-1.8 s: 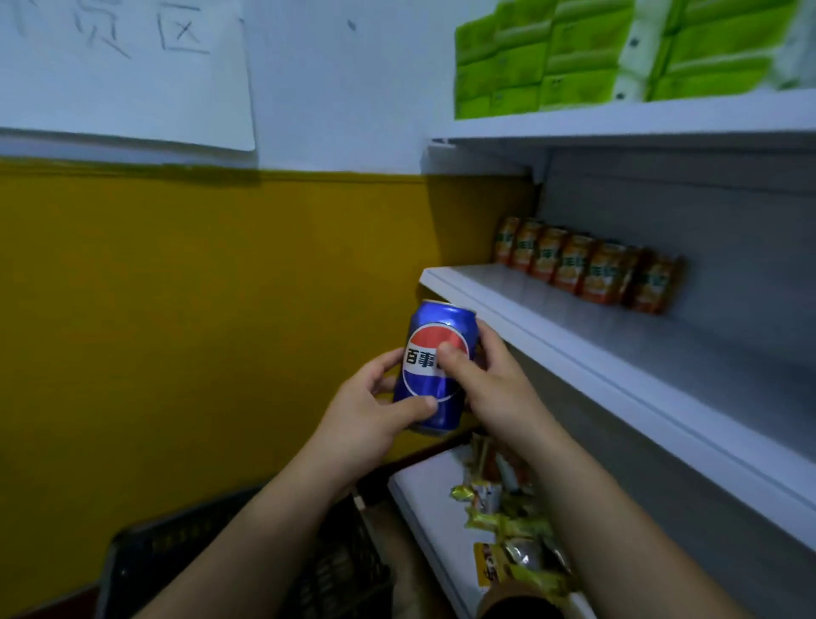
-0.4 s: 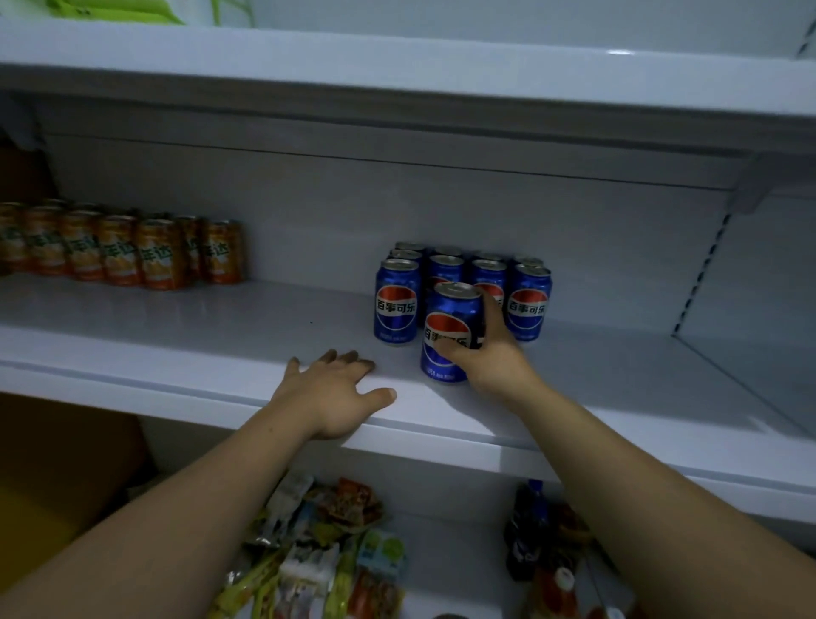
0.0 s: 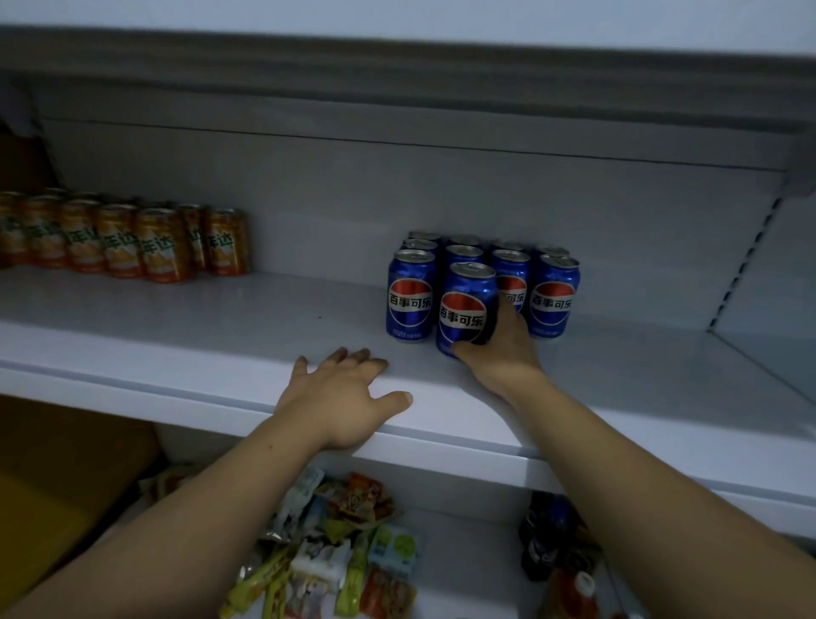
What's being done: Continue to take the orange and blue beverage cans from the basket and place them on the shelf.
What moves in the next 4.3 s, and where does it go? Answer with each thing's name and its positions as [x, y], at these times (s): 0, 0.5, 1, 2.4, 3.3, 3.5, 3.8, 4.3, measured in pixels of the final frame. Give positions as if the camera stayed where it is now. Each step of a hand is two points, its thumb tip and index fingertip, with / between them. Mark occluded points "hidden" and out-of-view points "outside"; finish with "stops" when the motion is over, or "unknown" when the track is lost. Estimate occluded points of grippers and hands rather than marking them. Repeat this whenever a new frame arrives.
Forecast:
left hand: [408, 388]/[390, 351] [407, 388]/[389, 352] [406, 387]/[388, 353] outside outside outside outside outside
right hand: [447, 340]/[485, 290] [456, 335]/[485, 299] [457, 332]/[478, 320] outside outside outside outside outside

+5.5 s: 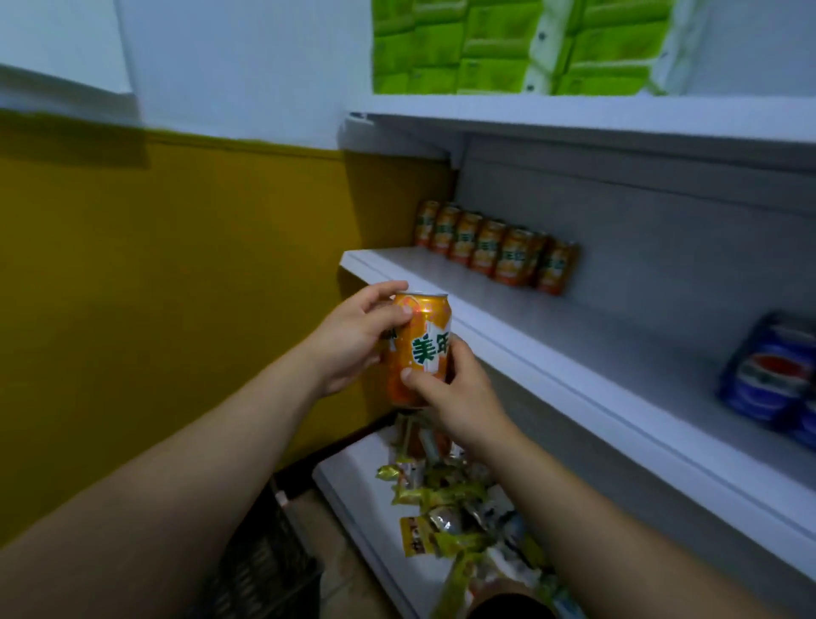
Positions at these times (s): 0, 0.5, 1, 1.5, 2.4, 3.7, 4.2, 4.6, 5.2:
orange Mirinda can: [420, 348] [567, 337] [565, 314] [547, 287] [543, 266] hidden hidden hidden hidden
left hand: [412, 312]/[414, 288] [578, 314]/[577, 287] [517, 327]/[502, 308] [514, 328]/[503, 310] [516, 325]/[506, 308] [145, 548]/[123, 506] outside outside outside
right hand: [399, 374]/[420, 336] [550, 347]/[578, 313] [545, 323]/[577, 297] [524, 305]/[563, 275] [518, 285]/[557, 264] [212, 437]/[244, 384] [144, 548]/[165, 513] outside/[152, 615] outside

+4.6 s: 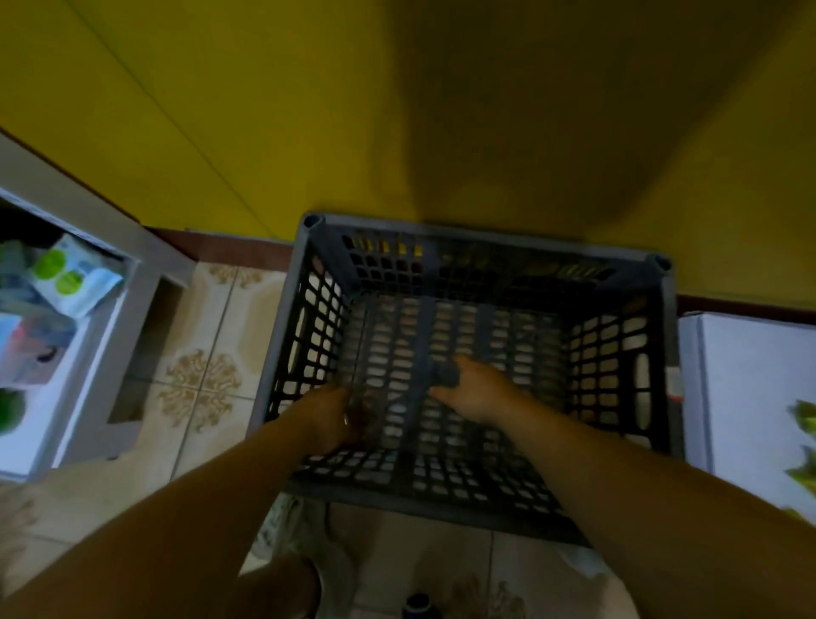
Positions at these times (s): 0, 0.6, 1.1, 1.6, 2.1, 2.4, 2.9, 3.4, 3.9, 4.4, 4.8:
orange Mirinda can: [358, 419] [371, 401] [462, 343] hidden hidden hidden hidden hidden hidden hidden hidden
left hand: [367, 431]/[363, 406] [386, 410]/[372, 385] [473, 318]/[455, 272] unknown
right hand: [423, 383]/[446, 361] [404, 419]/[420, 378] [433, 394]/[460, 339] unknown

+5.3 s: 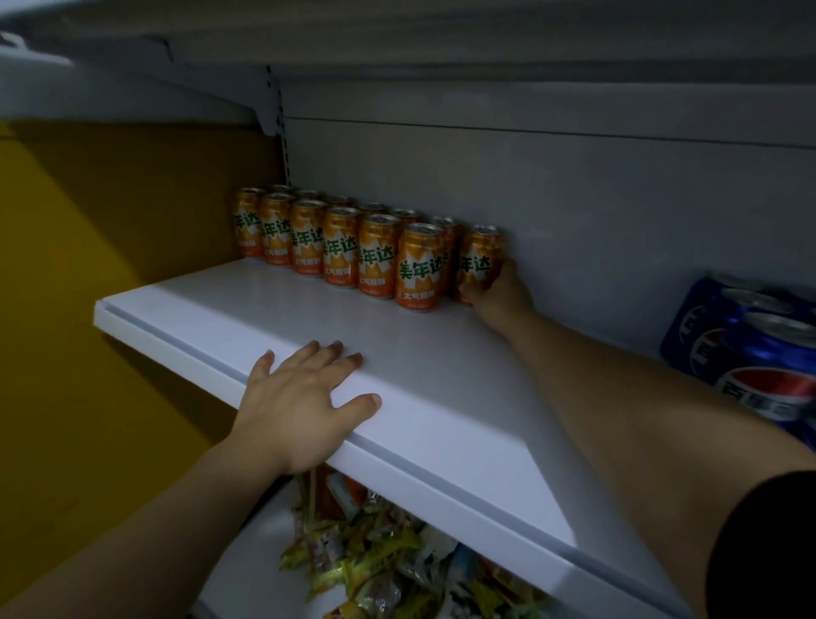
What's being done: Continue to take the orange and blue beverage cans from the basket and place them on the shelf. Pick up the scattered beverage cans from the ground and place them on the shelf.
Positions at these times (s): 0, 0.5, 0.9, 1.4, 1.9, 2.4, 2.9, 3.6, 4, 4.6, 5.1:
left hand: [375, 391]/[365, 345] [407, 399]/[387, 350] [774, 536]/[679, 407] unknown
right hand: [461, 286]/[498, 263] [537, 308]/[574, 260] outside unknown

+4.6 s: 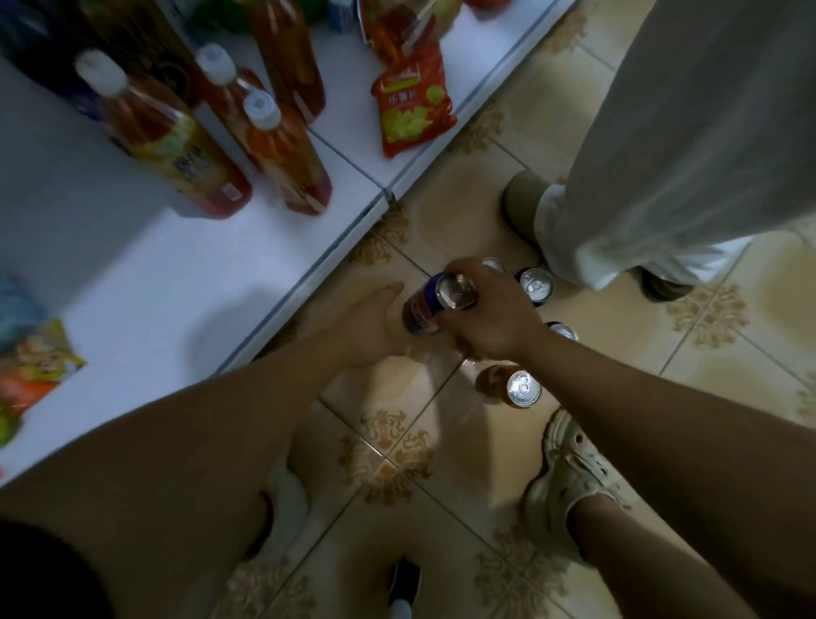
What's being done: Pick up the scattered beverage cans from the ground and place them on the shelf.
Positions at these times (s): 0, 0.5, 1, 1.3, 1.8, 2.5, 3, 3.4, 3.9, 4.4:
blue Pepsi can: [437, 301] [304, 51] hidden hidden hidden hidden hidden hidden hidden hidden
left hand: [414, 344]/[400, 280] [347, 345]/[198, 26] unknown

